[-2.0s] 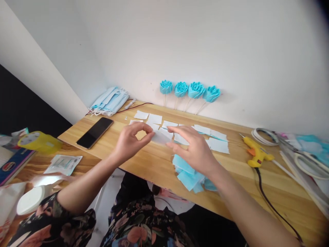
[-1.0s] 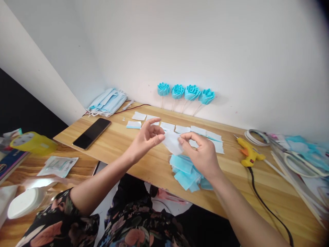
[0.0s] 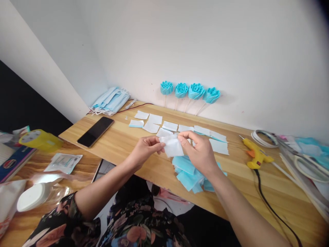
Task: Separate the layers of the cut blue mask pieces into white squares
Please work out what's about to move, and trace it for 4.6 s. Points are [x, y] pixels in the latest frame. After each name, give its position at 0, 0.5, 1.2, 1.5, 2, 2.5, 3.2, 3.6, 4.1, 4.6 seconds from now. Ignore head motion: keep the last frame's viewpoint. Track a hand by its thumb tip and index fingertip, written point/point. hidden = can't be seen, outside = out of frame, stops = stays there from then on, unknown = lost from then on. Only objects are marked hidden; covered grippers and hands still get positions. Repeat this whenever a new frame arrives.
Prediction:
white mask square with pale blue edge: [172, 146] [130, 130] stops
blue and white mask square: hidden hidden hidden hidden hidden [186, 160] [189, 135] [183, 133] [187, 133] [185, 128]
left hand: [166, 143]/[162, 149] [127, 134]/[128, 136] [129, 132]/[135, 133] [129, 129]/[134, 123] [186, 157]/[193, 159] [190, 162]/[190, 159] [193, 132]/[191, 136] [187, 130]/[187, 133] [188, 134]/[184, 136] [184, 127]/[180, 133]
right hand: [181, 136]/[177, 138] [206, 137]/[201, 132] [219, 141]/[215, 137] [233, 140]/[228, 137] [227, 170]/[224, 173] [197, 182]/[197, 179] [216, 159]/[209, 157] [187, 129]/[187, 131] [196, 128]/[193, 134] [192, 130]/[191, 135]

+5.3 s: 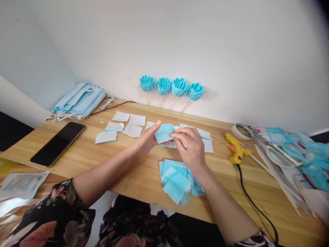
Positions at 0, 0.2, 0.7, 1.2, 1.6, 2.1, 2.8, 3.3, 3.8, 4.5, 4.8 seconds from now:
blue and white mask square: [165, 134] [164, 131] [165, 132] [167, 131] [165, 137] [163, 139] [163, 141] [166, 142] [166, 140] [168, 140] [169, 144]
left hand: [165, 123]/[171, 133] [168, 133]/[169, 129] [169, 133]/[170, 130] [165, 126]/[165, 118] [170, 136]/[168, 119] [168, 134]/[167, 120] [170, 137]/[169, 138] [169, 135]/[169, 136] [168, 134]/[168, 136] [167, 132]/[165, 135] [165, 131]/[165, 134]
right hand: [178, 137]/[168, 137] [184, 133]/[176, 128] [179, 131]/[177, 133] [179, 132]/[178, 134] [176, 135]/[174, 137] [173, 136]/[171, 136] [171, 140]/[170, 144] [174, 136]/[173, 140] [175, 134]/[174, 140] [170, 138]/[168, 134] [170, 138]/[171, 144]

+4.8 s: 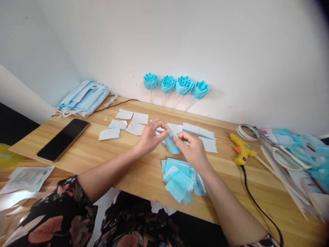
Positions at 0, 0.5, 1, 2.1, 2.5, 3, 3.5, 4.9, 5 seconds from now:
blue and white mask square: [172, 143] [172, 146] [179, 138] [180, 136] [180, 137] [180, 136] [179, 138] [160, 134] [141, 133]
left hand: [169, 129]/[168, 133] [162, 124]/[163, 127] [157, 115]/[157, 118] [99, 114]/[98, 115] [106, 112]/[103, 116] [105, 113]/[105, 114] [161, 126]/[160, 118] [157, 130]/[159, 121] [140, 129]/[140, 119]
right hand: [174, 137]/[174, 143] [172, 140]/[177, 147] [181, 131]/[186, 138] [182, 131]/[184, 136] [182, 131]/[184, 136] [183, 131]/[184, 136] [184, 131]/[182, 135] [179, 134]/[174, 130] [181, 133]/[175, 130]

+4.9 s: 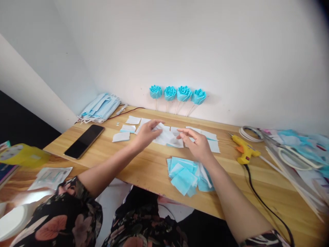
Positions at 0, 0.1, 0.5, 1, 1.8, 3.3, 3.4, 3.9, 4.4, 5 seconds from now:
blue and white mask square: [164, 135] [148, 135] [137, 142] stops
narrow white mask scrap: [206, 176] [206, 176] [206, 176] [206, 176] [206, 176] [206, 176] [206, 176] [206, 176] [206, 176] [201, 170]
left hand: [161, 131]/[163, 124] [147, 130]/[147, 123] [129, 141]/[125, 128] [116, 142]/[120, 141] [110, 137]/[116, 137] [118, 131]/[119, 126] [119, 131]/[120, 125] [132, 143]/[136, 139] [143, 149]/[144, 134] [192, 172]/[191, 171]
right hand: [181, 134]/[176, 132] [182, 133]/[177, 131] [181, 133]/[177, 133] [181, 133]/[177, 133] [181, 133]/[177, 133] [181, 134]/[177, 134] [180, 134]/[177, 134] [186, 130]/[182, 132] [214, 135]/[208, 141] [202, 176]/[201, 162]

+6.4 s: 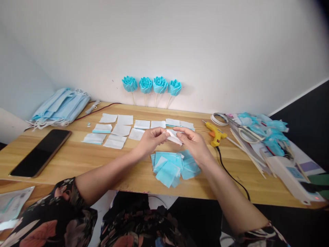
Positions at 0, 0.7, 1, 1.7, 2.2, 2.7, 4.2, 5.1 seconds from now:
narrow white mask scrap: [174, 137] [80, 125] [77, 116] [85, 120] [85, 121] [80, 123] stops
white mask square with blue stripe: hidden hidden hidden hidden hidden hidden [172, 159] [189, 135]
left hand: [172, 134]/[168, 140] [78, 123]/[83, 118] [77, 117]/[80, 113] [85, 116]/[83, 114] [81, 116]/[84, 112] [72, 111]/[79, 112] [158, 163]/[171, 151] [164, 189]/[167, 184]
right hand: [176, 133]/[172, 129] [212, 145]/[208, 140] [216, 147]/[213, 141] [220, 149]/[217, 143] unknown

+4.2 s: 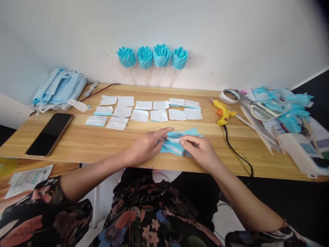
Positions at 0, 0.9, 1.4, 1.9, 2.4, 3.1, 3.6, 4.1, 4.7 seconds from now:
white mask square with blue stripe: [175, 137] [194, 112] [173, 106] [163, 109] [165, 110] [165, 109] [167, 109] [138, 125] [137, 126]
left hand: [161, 142]/[174, 130] [167, 164]/[170, 160] [172, 113]/[168, 109] [166, 108]/[164, 112] [162, 109]/[162, 102] [164, 108]/[161, 98] [161, 108]/[162, 96] [125, 119]/[130, 115] [139, 137]/[143, 135]
right hand: [179, 141]/[177, 146] [203, 103]/[199, 112] [175, 103]/[173, 99] [171, 107]/[168, 104] [173, 108]/[173, 111] [171, 109]/[170, 102] [173, 106]/[172, 108] [146, 126]/[138, 118] [146, 119]/[140, 113]

